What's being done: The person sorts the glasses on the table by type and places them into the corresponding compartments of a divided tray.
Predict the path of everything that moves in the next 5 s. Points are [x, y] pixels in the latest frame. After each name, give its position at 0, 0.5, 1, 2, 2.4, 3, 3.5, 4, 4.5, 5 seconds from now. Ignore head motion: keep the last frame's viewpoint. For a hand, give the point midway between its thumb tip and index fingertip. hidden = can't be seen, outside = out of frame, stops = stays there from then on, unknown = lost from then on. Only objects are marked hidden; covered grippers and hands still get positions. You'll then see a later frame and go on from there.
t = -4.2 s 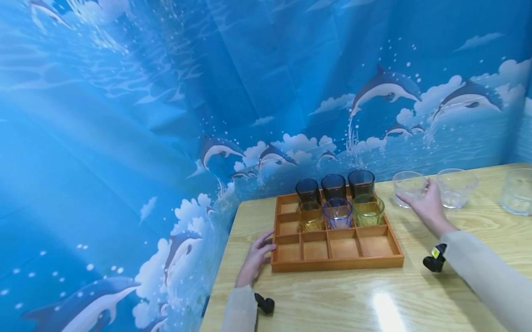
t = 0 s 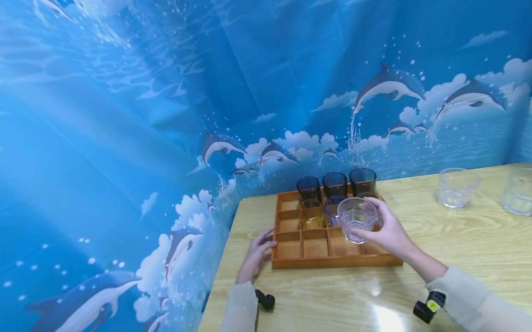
clear pinkish glass: [357, 219] [331, 227] [317, 233] [312, 236] [314, 237] stops
right hand: [359, 215] [333, 224] [319, 230] [312, 232] [316, 236] [323, 236] [341, 235] [371, 231] [402, 224] [432, 213]

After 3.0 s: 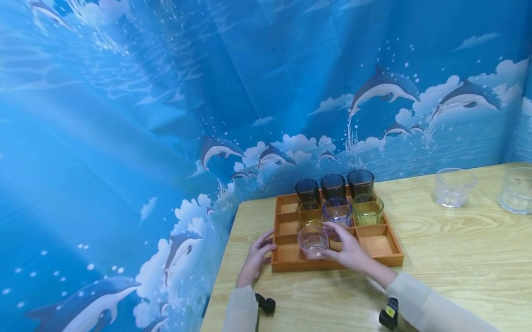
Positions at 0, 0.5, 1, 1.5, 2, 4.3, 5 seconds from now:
right hand: [322, 238] [340, 236] [369, 232] [400, 224] [429, 213] unknown

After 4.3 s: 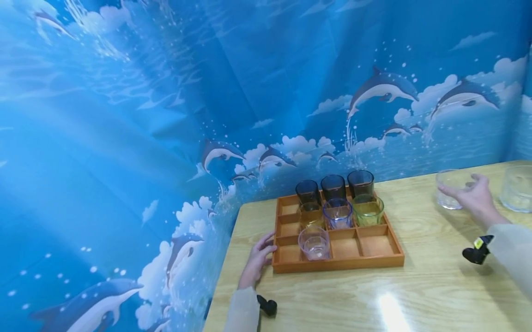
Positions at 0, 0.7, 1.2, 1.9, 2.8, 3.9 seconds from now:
clear pinkish glass: hidden [450, 197] [444, 205] [432, 220] [389, 225] [344, 230]

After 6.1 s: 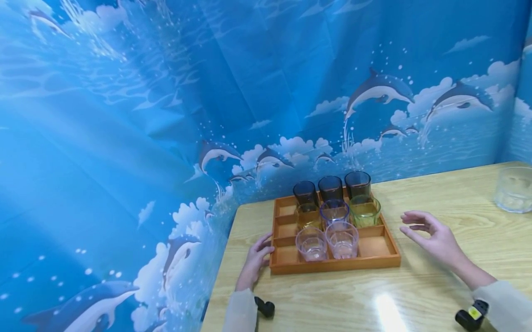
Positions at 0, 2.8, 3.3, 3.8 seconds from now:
clear colorless glass: [515, 189] hidden hidden [493, 201]

